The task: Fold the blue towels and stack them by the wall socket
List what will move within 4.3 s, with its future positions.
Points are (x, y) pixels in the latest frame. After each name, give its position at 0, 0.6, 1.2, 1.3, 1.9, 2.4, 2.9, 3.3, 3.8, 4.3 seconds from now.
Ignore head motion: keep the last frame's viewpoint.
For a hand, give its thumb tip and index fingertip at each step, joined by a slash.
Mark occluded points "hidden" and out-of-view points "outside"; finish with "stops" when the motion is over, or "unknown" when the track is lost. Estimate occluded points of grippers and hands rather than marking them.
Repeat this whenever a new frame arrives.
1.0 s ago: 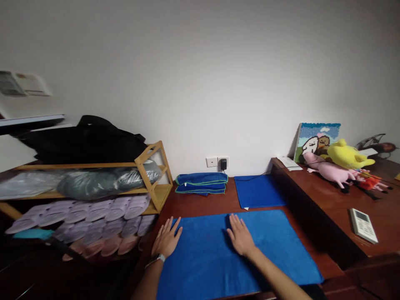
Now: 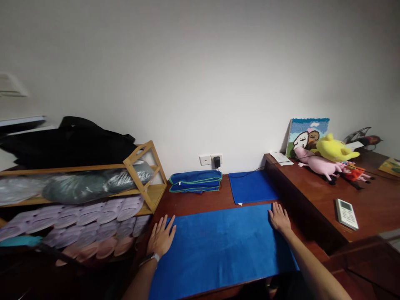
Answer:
left hand: (174, 227)/(173, 216) (173, 254)/(174, 238) (174, 252)/(174, 237) (174, 252)/(174, 237) (174, 253)/(174, 237) (174, 253)/(174, 237) (173, 254)/(174, 238) (173, 255)/(174, 239) (170, 228)/(169, 219) (171, 228)/(169, 218)
right hand: (270, 210)/(273, 203) (226, 241)/(228, 226) (281, 231)/(283, 220) (269, 232)/(270, 220) (255, 241)/(257, 227) (264, 232)/(265, 221) (228, 225)/(229, 213) (269, 213)/(272, 204) (269, 214)/(271, 205) (247, 214)/(248, 203)

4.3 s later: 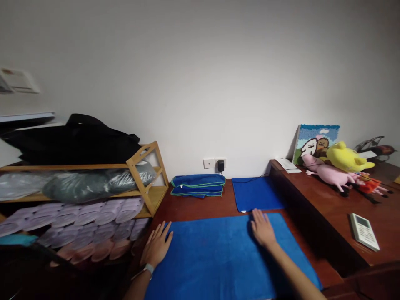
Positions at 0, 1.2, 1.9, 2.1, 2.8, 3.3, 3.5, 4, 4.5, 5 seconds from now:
right hand: (252, 222)/(252, 211) (250, 212)/(250, 213) (249, 210)/(249, 214) (251, 211)/(250, 215) (234, 232)/(236, 219) (277, 221)/(279, 213) (248, 223)/(250, 212) (270, 222)/(273, 213) (239, 226)/(239, 213) (260, 224)/(261, 214)

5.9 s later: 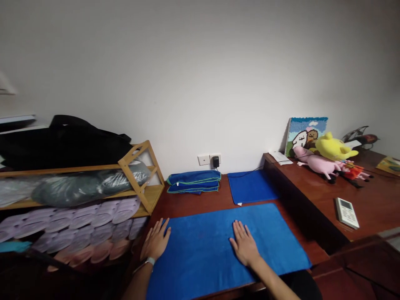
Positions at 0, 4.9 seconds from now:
light blue towel: (224, 247) (184, 268)
left hand: (168, 228)/(167, 219) outside
right hand: (230, 239)/(232, 223) (160, 227)/(155, 229)

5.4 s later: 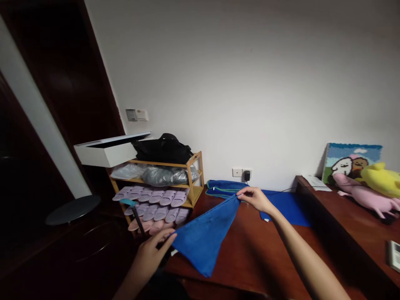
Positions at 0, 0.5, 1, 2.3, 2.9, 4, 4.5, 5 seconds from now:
light blue towel: (209, 234) (233, 255) (261, 239) (241, 247) stops
left hand: (176, 236)/(175, 233) (193, 214)/(190, 210) (225, 230)/(225, 229) (201, 268)/(206, 269) (244, 250)/(246, 237) (237, 227)/(235, 218) (227, 222)/(224, 213) (246, 231)/(241, 220)
right hand: (238, 197)/(236, 195) (271, 207)/(266, 201) (308, 210)/(303, 202) (268, 277)/(266, 260) (264, 247)/(266, 237) (261, 229)/(264, 221) stops

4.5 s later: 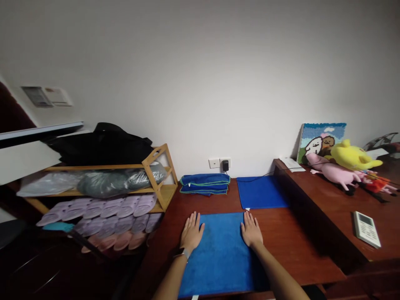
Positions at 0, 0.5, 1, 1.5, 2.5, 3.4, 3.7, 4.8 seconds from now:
left hand: (205, 223)/(201, 213) (227, 229)/(221, 216) (204, 223)/(198, 213) (239, 234)/(235, 220) (212, 237)/(208, 223) (196, 255)/(190, 240) (194, 257)/(188, 241) (198, 269)/(191, 250)
right hand: (242, 223)/(245, 213) (242, 223)/(244, 212) (242, 223)/(245, 212) (242, 223)/(245, 212) (246, 244)/(248, 230) (248, 247)/(250, 232) (249, 264)/(250, 246) (248, 264)/(250, 247)

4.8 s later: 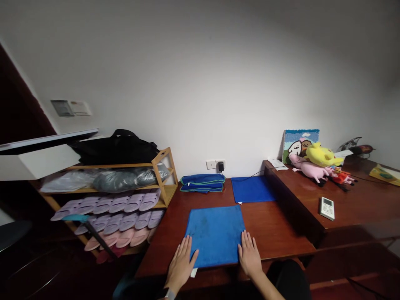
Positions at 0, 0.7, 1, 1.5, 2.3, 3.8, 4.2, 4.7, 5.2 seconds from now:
left hand: (197, 251)/(191, 237) (218, 235)/(214, 222) (230, 229)/(226, 219) (197, 232)/(192, 223) (213, 223)/(211, 213) (228, 217)/(227, 207) (201, 220)/(200, 210) (196, 219)/(196, 210) (233, 226)/(233, 216)
right hand: (239, 245)/(241, 233) (236, 227)/(238, 218) (237, 227)/(238, 218) (237, 225)/(238, 216) (234, 214)/(237, 206) (234, 215)/(236, 207) (233, 215)/(237, 207) (234, 219)/(237, 212) (235, 224)/(236, 215)

